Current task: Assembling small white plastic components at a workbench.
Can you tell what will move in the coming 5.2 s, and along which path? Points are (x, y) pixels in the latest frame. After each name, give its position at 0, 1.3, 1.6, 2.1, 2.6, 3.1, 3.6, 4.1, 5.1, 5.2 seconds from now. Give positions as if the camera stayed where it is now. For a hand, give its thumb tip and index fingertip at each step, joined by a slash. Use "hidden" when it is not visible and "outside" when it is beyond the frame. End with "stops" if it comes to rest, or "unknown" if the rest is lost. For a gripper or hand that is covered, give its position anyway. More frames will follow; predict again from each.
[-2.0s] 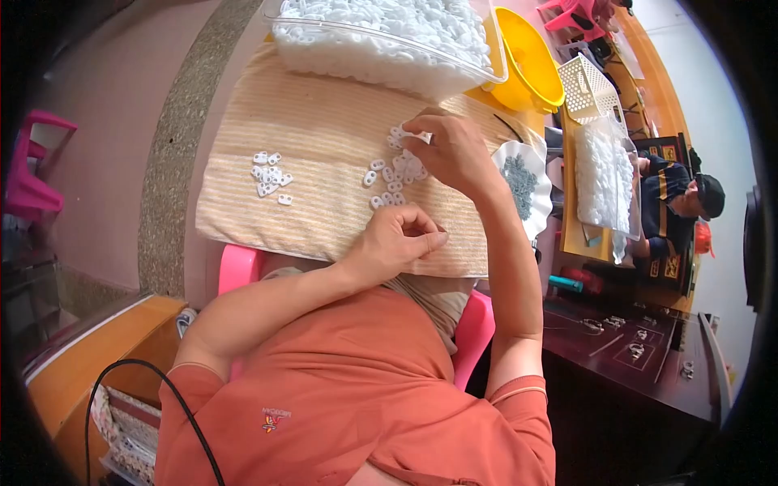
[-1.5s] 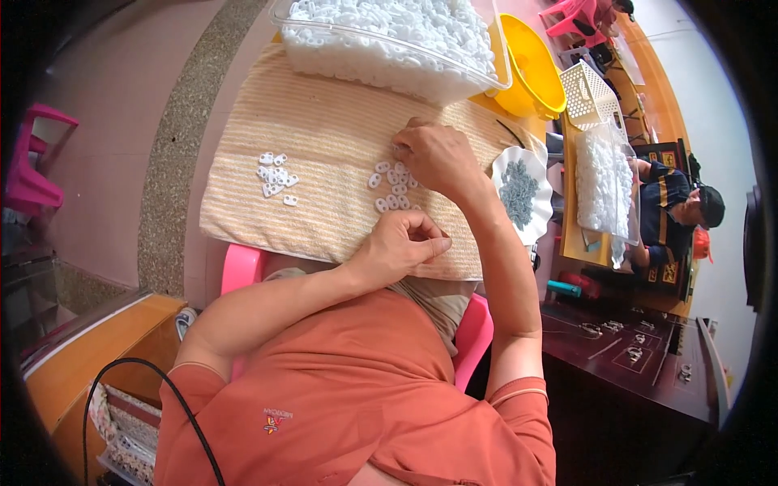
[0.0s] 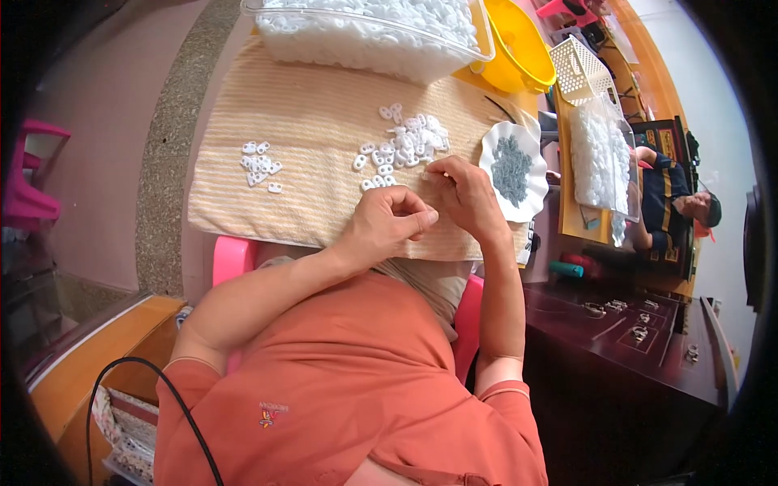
small white plastic piece: hidden (427, 196) (424, 207) (423, 202) (425, 208) (428, 209) (432, 218) stops
left hand: (434, 216)/(426, 220) (423, 199)/(425, 204) (416, 198)/(419, 203) (420, 202)/(420, 200) (425, 212)/(426, 208) (427, 212)/(427, 208) (428, 221)/(429, 214) (431, 231)/(432, 221) (428, 221)/(430, 217) (429, 222)/(430, 217)
right hand: (438, 179)/(436, 168) (430, 204)/(428, 198) (426, 214)/(428, 204) (515, 205)/(519, 198) (509, 197)/(513, 194) (508, 198)/(511, 194) (510, 193)/(509, 189) (508, 189)/(509, 188) stops

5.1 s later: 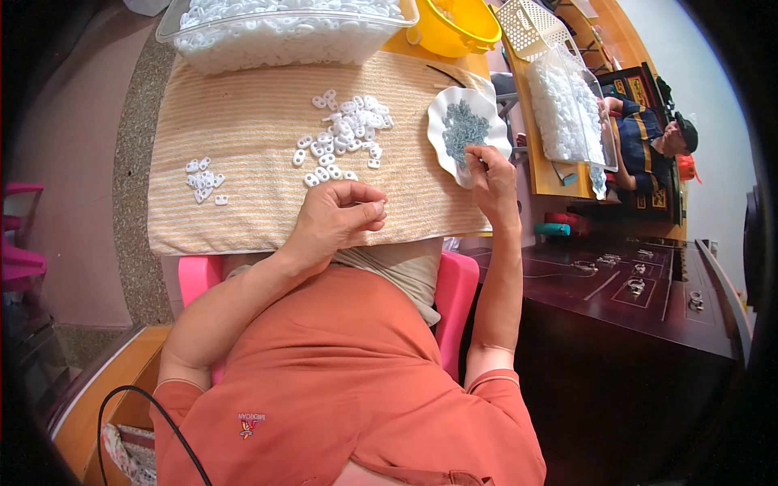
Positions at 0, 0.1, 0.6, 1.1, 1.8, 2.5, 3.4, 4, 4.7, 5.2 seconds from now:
tiny tangled metal springs: (467, 148) (467, 150) (390, 198) (387, 195) (387, 198) (384, 188) (379, 194) (381, 194) stops
left hand: (380, 204)/(382, 199) (380, 204)/(382, 199) (381, 198)/(386, 201) (379, 194)/(384, 199) stops
right hand: (471, 154)/(471, 148) (471, 156)/(471, 150) (401, 200)/(403, 196) (392, 200)/(395, 194) (391, 203)/(397, 197) (393, 190)/(392, 191) (384, 195)/(390, 193) (386, 197)/(391, 194) (409, 174)/(412, 169) (386, 200)/(385, 191)

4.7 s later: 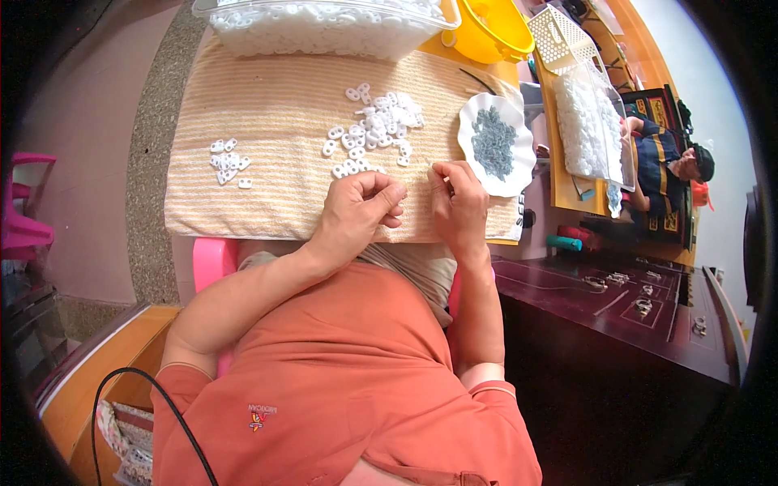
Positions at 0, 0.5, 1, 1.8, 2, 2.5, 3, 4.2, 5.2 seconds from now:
right hand: (436, 175)/(439, 170) (412, 199)/(412, 189) (415, 203)/(415, 194) (414, 198)/(412, 202) (416, 199)/(410, 203) (415, 201)/(418, 199) (410, 203)/(414, 199) (417, 201)/(421, 199) (417, 200)/(411, 201)

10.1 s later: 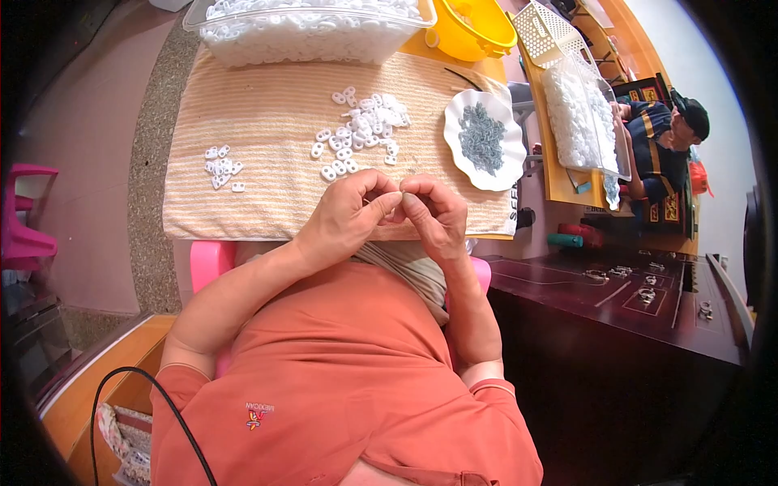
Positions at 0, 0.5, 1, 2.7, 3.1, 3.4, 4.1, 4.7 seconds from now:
right hand: (406, 197)/(403, 191) (404, 198)/(401, 195) (403, 201)/(400, 203) (403, 204)/(401, 207) (399, 212)/(399, 210) (400, 209)/(402, 205) (413, 192)/(399, 199) (415, 192)/(404, 206)

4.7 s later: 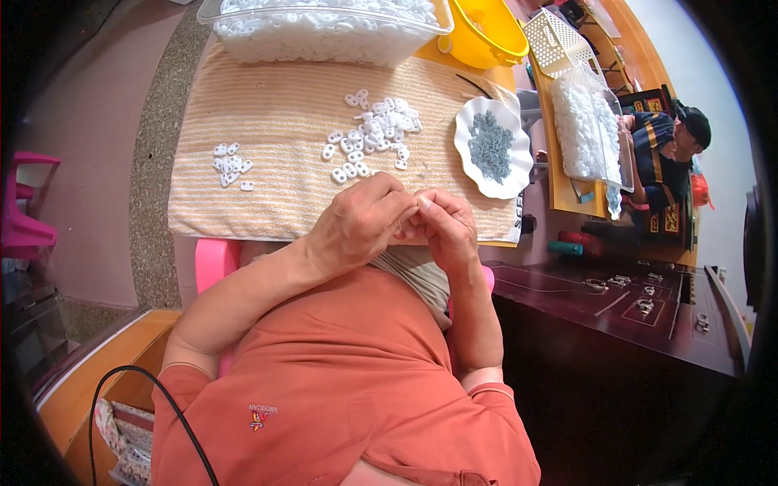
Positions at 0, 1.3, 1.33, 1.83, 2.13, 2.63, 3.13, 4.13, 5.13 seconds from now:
right hand: (425, 198)/(413, 211) (418, 202)/(411, 197) (418, 202)/(412, 197) (418, 203)/(415, 198) (417, 206)/(416, 201) (411, 206)/(416, 199) (413, 206)/(417, 199) stops

